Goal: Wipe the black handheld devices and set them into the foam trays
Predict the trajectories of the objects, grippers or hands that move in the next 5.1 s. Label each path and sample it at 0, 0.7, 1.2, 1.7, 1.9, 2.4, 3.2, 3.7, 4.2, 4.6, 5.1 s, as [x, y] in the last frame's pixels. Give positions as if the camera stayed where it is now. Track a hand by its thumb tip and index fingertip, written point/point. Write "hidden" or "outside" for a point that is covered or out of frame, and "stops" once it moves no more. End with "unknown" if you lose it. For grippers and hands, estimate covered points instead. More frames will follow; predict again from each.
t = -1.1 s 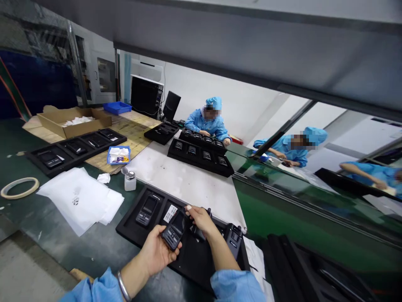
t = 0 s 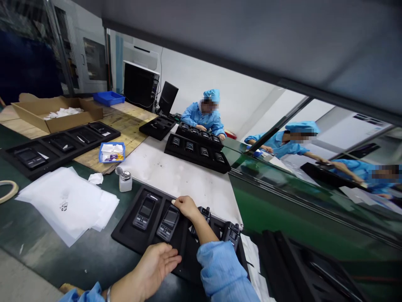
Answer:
black handheld device: [201, 220] [205, 218] [208, 245] [208, 242] [203, 234] stops
black handheld device: [231, 235] [231, 235] [231, 235] [231, 235] [231, 235] [231, 235] [229, 276] [231, 289] [227, 288] [217, 276] [229, 264]
white barcode label: hidden hidden hidden [201, 229] [194, 223] stops
left hand: [170, 245]/[170, 242] [210, 239]/[209, 210] [210, 248]/[197, 229] [204, 265]/[195, 227] [184, 257]/[191, 240] [187, 255]/[194, 246] [238, 267]/[223, 237] outside/[248, 269] outside/[238, 260] [238, 263]/[221, 242] [236, 237]/[232, 243]
right hand: [170, 200]/[177, 207] [233, 292]/[224, 287] [228, 264]/[220, 252] [203, 237]/[212, 229] [197, 230]/[209, 224] [227, 235]/[240, 235] outside/[235, 260] outside/[240, 279] outside/[245, 294] outside/[231, 289] [265, 293]/[241, 275]

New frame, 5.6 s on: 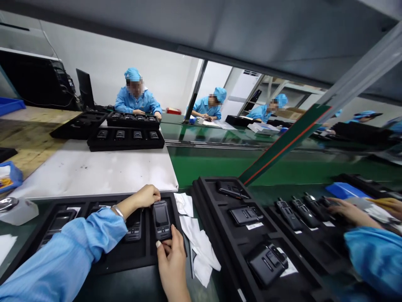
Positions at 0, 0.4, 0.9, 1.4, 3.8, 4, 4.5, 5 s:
small white wiping cloth: hidden hidden hidden hidden hidden [29, 290] [52, 281] [17, 223]
folded white cloth: hidden hidden [192, 229] [189, 226] [161, 180] stops
left hand: [164, 198]/[158, 201] [164, 197]/[161, 198] [148, 219]/[152, 215] [114, 299]/[127, 298] unknown
right hand: [163, 243]/[171, 224] [162, 242]/[166, 226] [207, 278]/[204, 265] [193, 230]/[192, 235] [140, 190]/[146, 188] [74, 264]/[90, 242] [56, 285]/[53, 276] [27, 220]/[25, 222]

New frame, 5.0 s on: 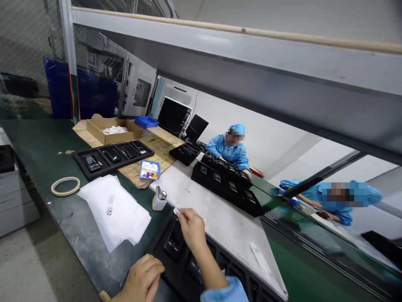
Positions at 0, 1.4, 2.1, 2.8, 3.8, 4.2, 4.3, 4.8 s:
small white wiping cloth: [177, 211] [185, 225] [180, 232] [179, 220] [175, 228] [182, 224] [184, 229] [186, 242]
left hand: [157, 275]/[169, 271] [171, 283]/[180, 260] [174, 281]/[180, 253] [175, 278]/[180, 252] [174, 278]/[180, 252] [175, 277]/[181, 252] stops
right hand: [181, 214]/[176, 212] [190, 227]/[185, 226] [181, 231]/[175, 231] [184, 230]/[179, 230] [184, 232]/[178, 233] [185, 224]/[179, 225] [188, 230]/[182, 230] [194, 245]/[188, 244]

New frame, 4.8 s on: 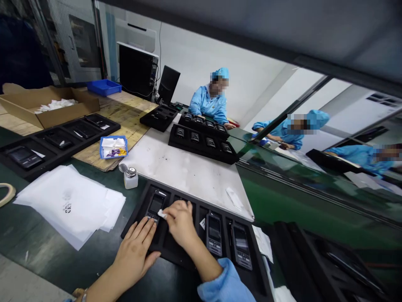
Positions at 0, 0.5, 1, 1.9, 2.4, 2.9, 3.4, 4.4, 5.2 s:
small white wiping cloth: [162, 214] [176, 208] [175, 218] [177, 218] [222, 222] [210, 220] [220, 222] [243, 227] [248, 252]
left hand: [155, 247]/[158, 225] [184, 264]/[188, 240] [183, 261]/[188, 241] [177, 259]/[187, 241] [207, 285]/[217, 260] [207, 276]/[219, 258] [205, 270]/[219, 258] [248, 294]/[257, 274] [241, 291]/[252, 270]
right hand: [171, 214]/[165, 215] [183, 212]/[176, 212] [178, 214]/[174, 215] [183, 218]/[176, 218] [226, 223]/[221, 221] [219, 227]/[211, 226] [226, 227]/[218, 225] [253, 230]/[246, 228] [255, 251]/[246, 248]

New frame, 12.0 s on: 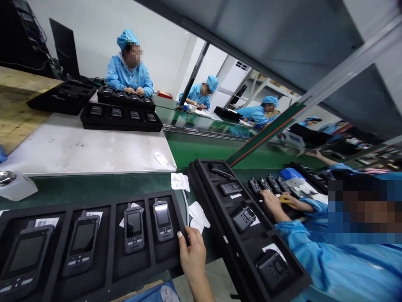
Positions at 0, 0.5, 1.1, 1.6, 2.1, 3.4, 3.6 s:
white wiping cloth: [197, 225] [197, 228] [195, 228] [199, 229] [163, 226] [160, 206] [162, 224]
right hand: [182, 233]/[183, 229] [204, 229]/[202, 224] [198, 229]/[196, 225] [204, 233]/[199, 229] [168, 229]/[162, 225] [167, 216]/[161, 217] [167, 218]/[161, 219]

